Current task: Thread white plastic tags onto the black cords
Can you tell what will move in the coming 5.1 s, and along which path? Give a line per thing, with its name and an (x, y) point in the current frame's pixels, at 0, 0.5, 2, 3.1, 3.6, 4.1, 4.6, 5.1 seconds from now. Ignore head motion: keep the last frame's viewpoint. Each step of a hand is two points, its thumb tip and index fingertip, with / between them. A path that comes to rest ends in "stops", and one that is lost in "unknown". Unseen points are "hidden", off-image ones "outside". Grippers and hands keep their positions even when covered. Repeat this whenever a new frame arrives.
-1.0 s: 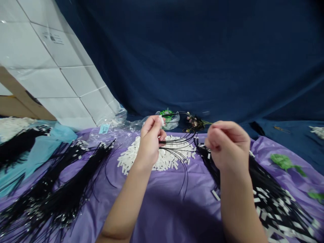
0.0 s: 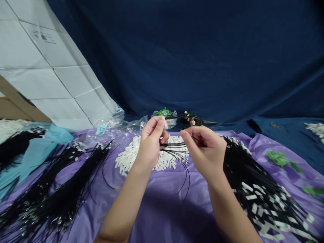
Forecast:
bunch of black cords with white tags: (171, 144) (172, 143) (156, 136) (160, 138) (159, 136) (170, 145) (173, 150) (175, 151)
left hand: (164, 119)/(166, 121) (167, 120)/(168, 121) (145, 110)/(148, 114) (154, 115)/(157, 119) (152, 114)/(153, 119) (169, 120)/(168, 125) (171, 123)/(174, 128) (173, 123)/(173, 130)
right hand: (184, 133)/(185, 138) (184, 132)/(186, 137) (174, 157)/(175, 157) (174, 146)/(172, 143) (263, 162)/(240, 171) (195, 145)/(191, 142) (189, 134)/(190, 138) (189, 135)/(188, 137)

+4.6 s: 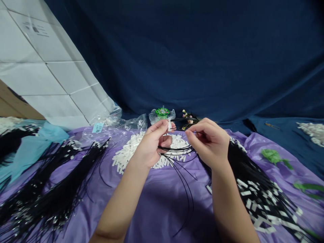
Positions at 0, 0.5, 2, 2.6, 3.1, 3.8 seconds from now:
bunch of black cords with white tags: (171, 147) (173, 149) (156, 133) (157, 134) (168, 140) (174, 143)
left hand: (170, 121)/(173, 126) (171, 121)/(171, 128) (141, 112)/(143, 117) (146, 112)/(146, 118) (163, 117)/(162, 124) (167, 121)/(170, 123)
right hand: (187, 132)/(189, 136) (187, 133)/(186, 135) (166, 147)/(167, 146) (204, 121)/(197, 119) (207, 123)/(207, 124) (186, 132)/(187, 139)

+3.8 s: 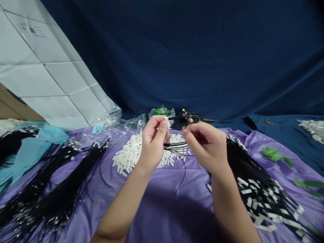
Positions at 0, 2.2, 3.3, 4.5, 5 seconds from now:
bunch of black cords with white tags: (173, 142) (146, 122) (172, 142) (171, 146) (172, 145)
left hand: (166, 121)/(168, 123) (142, 112)/(143, 115) (167, 117)/(168, 124) (171, 120)/(171, 127) (169, 119)/(170, 126)
right hand: (185, 131)/(186, 138) (216, 144)/(204, 134) (184, 131)/(182, 132) (178, 132)/(176, 134) (177, 132)/(174, 134)

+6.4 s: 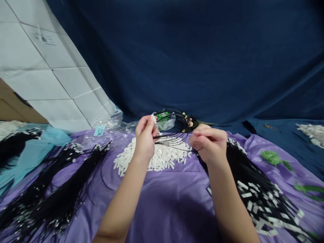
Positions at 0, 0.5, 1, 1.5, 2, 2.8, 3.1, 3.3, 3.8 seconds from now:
bunch of black cords with white tags: (165, 136) (174, 141) (176, 142) (176, 142) (176, 141) (167, 149) stops
left hand: (155, 116)/(155, 121) (166, 121)/(168, 124) (168, 129)/(172, 126) (171, 132)/(174, 130) (169, 134)/(173, 132) (165, 123)/(167, 130) (161, 122)/(165, 127) (162, 123)/(166, 130) (165, 127)/(167, 132)
right hand: (196, 138)/(194, 136) (182, 134)/(181, 138) (182, 134)/(181, 141) (180, 134)/(178, 142) (178, 135)/(176, 143) (176, 136)/(173, 135) (175, 136)/(173, 136) (173, 137)/(172, 137) (172, 138)/(172, 138)

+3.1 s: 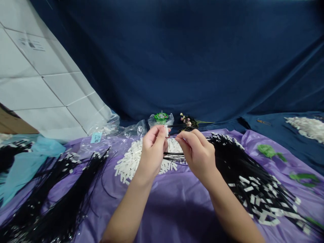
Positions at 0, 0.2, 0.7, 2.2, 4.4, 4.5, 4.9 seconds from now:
bunch of black cords with white tags: (172, 151) (172, 152) (173, 153) (215, 148) hidden hidden hidden
left hand: (166, 125)/(169, 131) (167, 127)/(171, 133) (171, 131)/(172, 135) (163, 132)/(165, 132) unknown

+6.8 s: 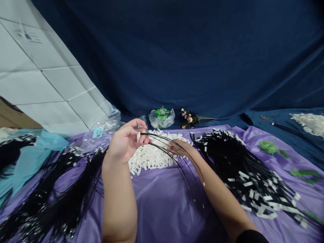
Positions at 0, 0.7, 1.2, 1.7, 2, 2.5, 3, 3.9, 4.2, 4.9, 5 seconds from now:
bunch of black cords with white tags: (158, 140) (149, 149) (170, 153) (167, 151) (164, 150) (160, 151) (159, 152) (164, 150) (166, 152) (168, 154) (168, 154)
small white plastic tag: hidden (211, 122) (174, 128) (169, 126) hidden hidden hidden hidden hidden hidden hidden
left hand: (139, 134)/(144, 129) (141, 138)/(143, 136) (175, 126)/(174, 135) (170, 125)/(169, 132) (165, 121)/(167, 131) (159, 122)/(163, 132) (161, 125)/(164, 136) (167, 124)/(168, 135) (170, 126)/(171, 138) (173, 127)/(173, 140) (173, 127)/(172, 140)

